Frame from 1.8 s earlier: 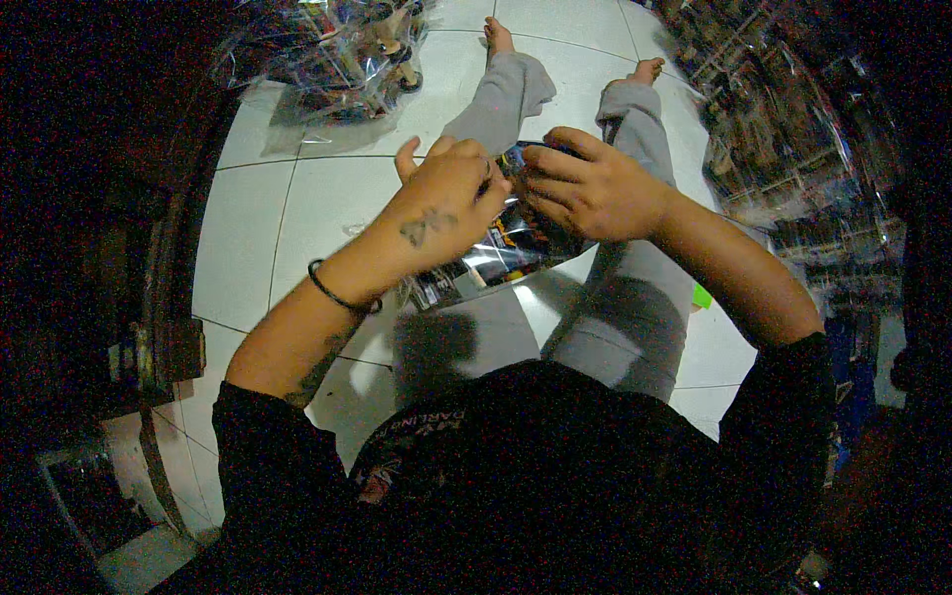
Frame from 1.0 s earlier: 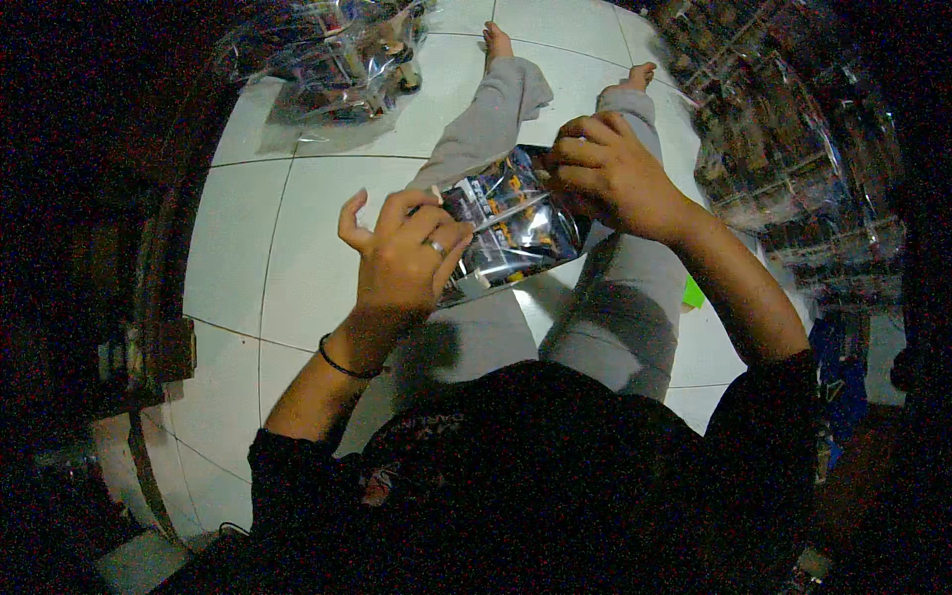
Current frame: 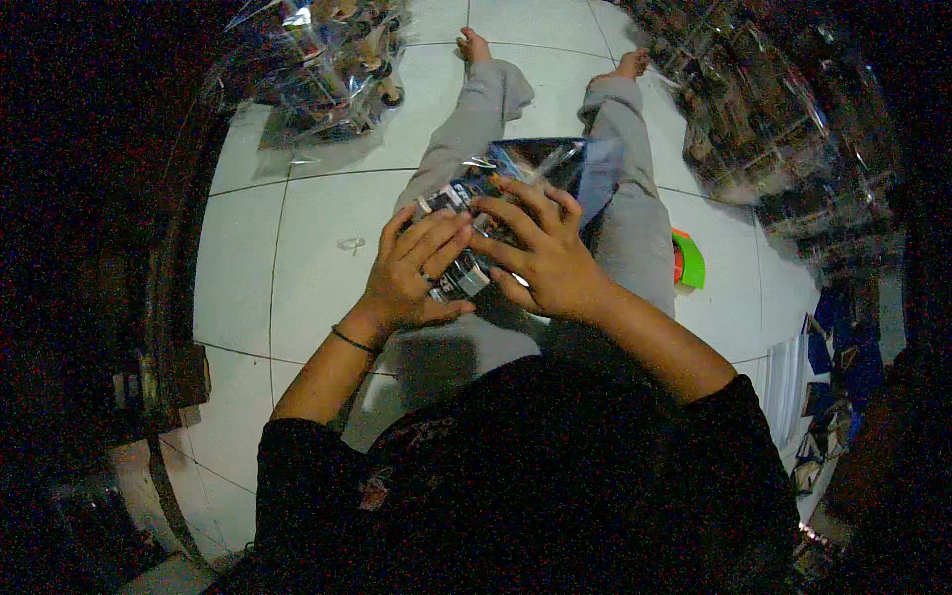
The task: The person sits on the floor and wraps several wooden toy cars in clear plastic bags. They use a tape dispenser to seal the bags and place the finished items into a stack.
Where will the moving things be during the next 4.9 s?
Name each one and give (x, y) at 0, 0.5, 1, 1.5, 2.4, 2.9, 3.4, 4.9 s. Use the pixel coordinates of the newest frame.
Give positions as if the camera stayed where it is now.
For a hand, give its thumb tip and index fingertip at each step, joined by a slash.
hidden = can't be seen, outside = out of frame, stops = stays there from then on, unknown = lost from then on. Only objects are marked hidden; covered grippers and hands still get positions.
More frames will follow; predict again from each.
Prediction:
bagged wooden toy truck: (509, 211) (523, 208) (536, 205) (556, 195) (527, 174) (522, 152) (501, 166) (787, 76)
green and orange tape dispenser: (686, 260) (675, 252) (531, 111) (476, 118) (568, 272) (714, 256) (701, 280) (701, 280)
left hand: (476, 288)/(475, 231) (510, 286)/(509, 223) (523, 277)/(517, 232) (519, 277)/(516, 243) (511, 245)/(503, 195) (484, 245)/(516, 206) (444, 208)/(375, 145) (357, 207)/(344, 199)
right hand: (497, 272)/(470, 238) (670, 259)/(688, 245) (576, 104)/(559, 49) (479, 96)/(472, 90) (586, 323)/(572, 270) (712, 270)/(722, 258) (606, 141)/(605, 135) (837, 121)/(832, 123)

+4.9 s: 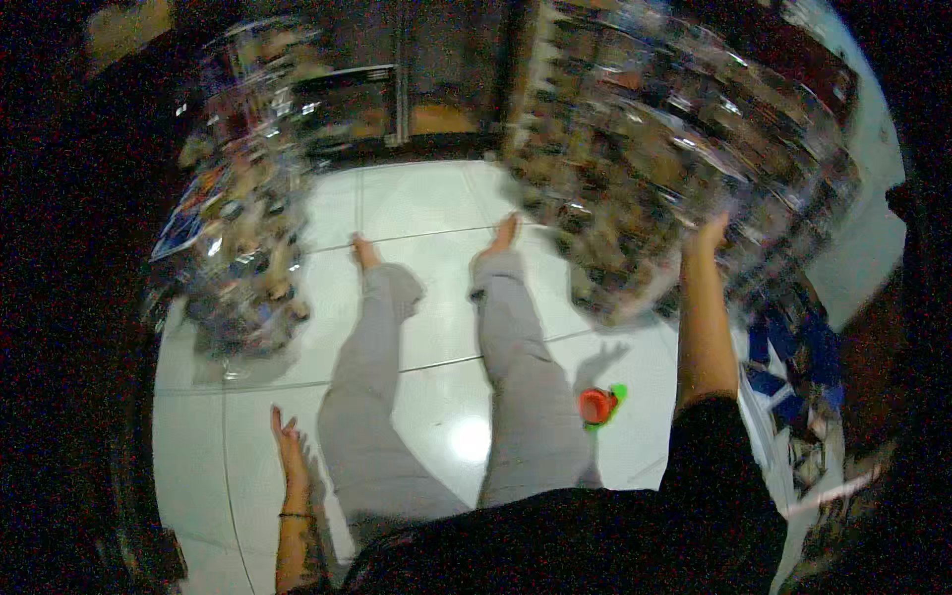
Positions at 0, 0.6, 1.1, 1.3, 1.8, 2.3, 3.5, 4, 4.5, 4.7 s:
bagged wooden toy truck: (223, 231) (243, 206) (250, 269) (224, 208) (464, 373) (475, 383) (425, 387) (395, 382) (375, 390) (396, 375)
left hand: (289, 421)/(277, 410) (269, 409)/(248, 393) (295, 306)/(275, 310) (214, 308)/(197, 300) (368, 527)/(343, 475) (194, 478)/(194, 477) (283, 373)/(299, 371) (250, 391)/(264, 377) (229, 388)/(248, 374) (245, 383)/(274, 350)
right hand: (718, 198)/(714, 199) (280, 242)/(277, 242) (224, 231)/(233, 209) (171, 126)/(177, 114) outside/(525, 36) (756, 168)/(739, 171) (564, 247)/(556, 211) (546, 349)/(507, 365) (538, 357)/(506, 373) (471, 420)/(498, 344)

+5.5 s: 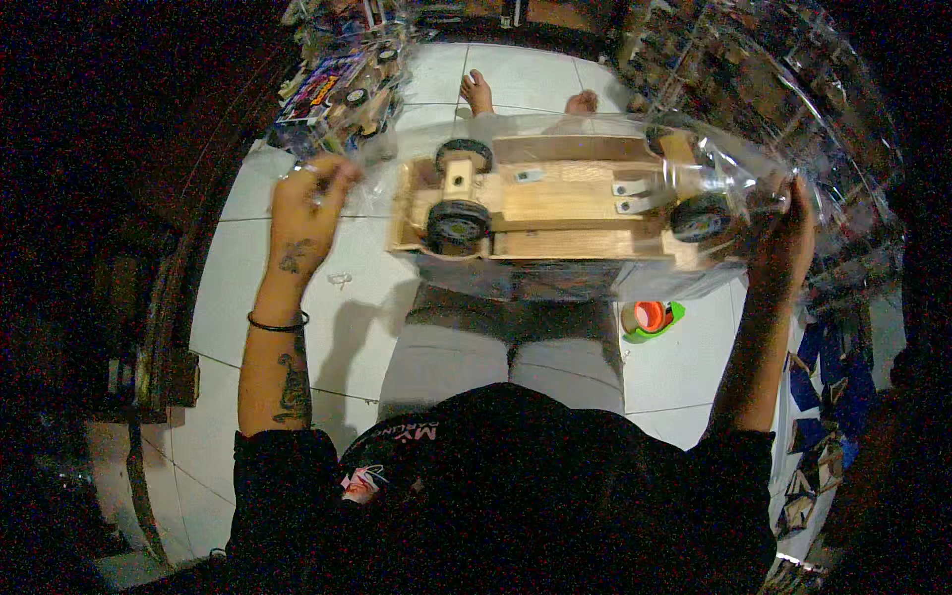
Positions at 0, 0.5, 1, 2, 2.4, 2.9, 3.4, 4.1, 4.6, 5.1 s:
bagged wooden toy truck: (565, 208) (513, 252) (513, 244) (624, 138) (584, 199) (525, 174) (470, 170) (517, 191) (512, 183) (518, 179)
left hand: (351, 171)/(349, 175) (279, 183)/(296, 186) (284, 156)/(302, 166) (332, 165)/(325, 153) (578, 159)/(552, 112) (413, 131)/(428, 143) (328, 160)/(350, 159) (421, 194)/(441, 163) (519, 260)/(480, 192) (567, 232)/(518, 146)
right hand: (786, 188)/(779, 177) (692, 251)/(670, 200) (657, 283)/(667, 179) unknown

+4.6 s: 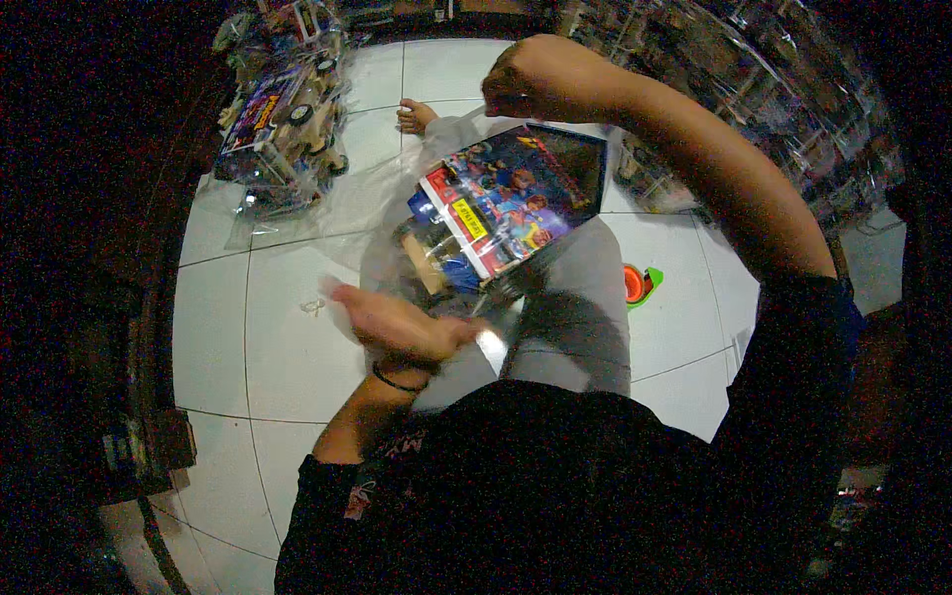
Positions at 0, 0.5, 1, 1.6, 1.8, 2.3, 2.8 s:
green and orange tape dispenser: (640, 284) (640, 284) (640, 284) (640, 284) (645, 267) (504, 89) (463, 111)
bagged wooden toy truck: (498, 216) (501, 206) (494, 201) (507, 201) (511, 194) (497, 193) (474, 194)
left hand: (518, 304)/(470, 238) (559, 258)/(498, 170) (562, 272)/(516, 185) (548, 262)/(529, 231) (543, 253)/(529, 222) (539, 246)/(527, 219) (522, 248)/(515, 227)
right hand: (510, 120)/(501, 104) (567, 175)/(527, 152) (568, 215)/(530, 177) (627, 286)/(622, 300) (643, 281)/(629, 282) (531, 63)/(518, 35) (518, 96)/(499, 66)

